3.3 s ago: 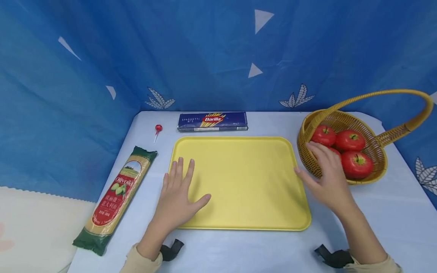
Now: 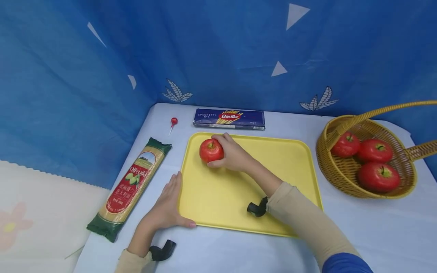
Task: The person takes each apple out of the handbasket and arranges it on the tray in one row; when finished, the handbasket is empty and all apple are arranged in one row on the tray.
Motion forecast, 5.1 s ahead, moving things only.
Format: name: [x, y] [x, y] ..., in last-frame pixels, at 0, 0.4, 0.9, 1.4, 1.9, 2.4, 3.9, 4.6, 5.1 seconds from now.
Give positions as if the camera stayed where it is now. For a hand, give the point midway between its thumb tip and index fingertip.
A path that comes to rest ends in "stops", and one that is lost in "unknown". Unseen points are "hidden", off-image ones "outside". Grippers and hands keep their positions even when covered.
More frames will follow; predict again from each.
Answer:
red apple: [211, 151] [199, 150] stops
red apple: [379, 177] [379, 177] [379, 177] [379, 177] [379, 177] [379, 177] [383, 170] [302, 164] [243, 156]
right hand: [209, 151] [197, 151] [194, 154] [217, 152] [304, 161] [377, 162] [384, 169] [297, 165] [238, 157]

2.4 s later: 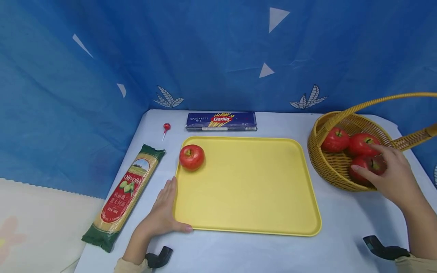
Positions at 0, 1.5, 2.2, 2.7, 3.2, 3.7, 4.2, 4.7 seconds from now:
red apple: [366, 170] [372, 163] [293, 161] [235, 157] [222, 157] stops
right hand: [366, 156] [373, 161] [288, 163] [231, 158] [218, 157] [215, 158] [219, 155] [275, 157]

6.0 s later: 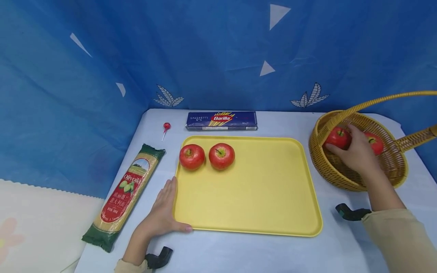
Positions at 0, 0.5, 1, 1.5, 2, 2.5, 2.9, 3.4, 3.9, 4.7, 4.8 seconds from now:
red apple: [338, 139] [334, 135] [336, 140] [360, 149] [327, 158] [275, 156] [260, 155] [255, 155] stops
right hand: [340, 133] [335, 133] [337, 136] [363, 146] [326, 155] [271, 154] [256, 154] [252, 154] [250, 154] [277, 157] [291, 158]

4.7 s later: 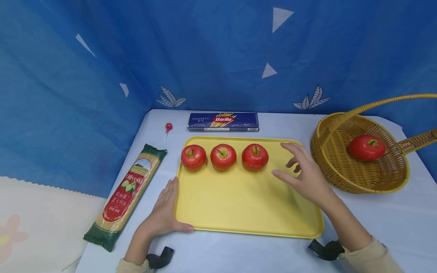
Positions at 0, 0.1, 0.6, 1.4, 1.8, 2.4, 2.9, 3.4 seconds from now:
red apple: [367, 148] [367, 148] [367, 148] [365, 146] [364, 147] [362, 151] [356, 159] [300, 164]
right hand: [278, 159] [293, 159] [364, 147] [373, 141] [372, 145] [368, 148] [356, 154] [299, 161]

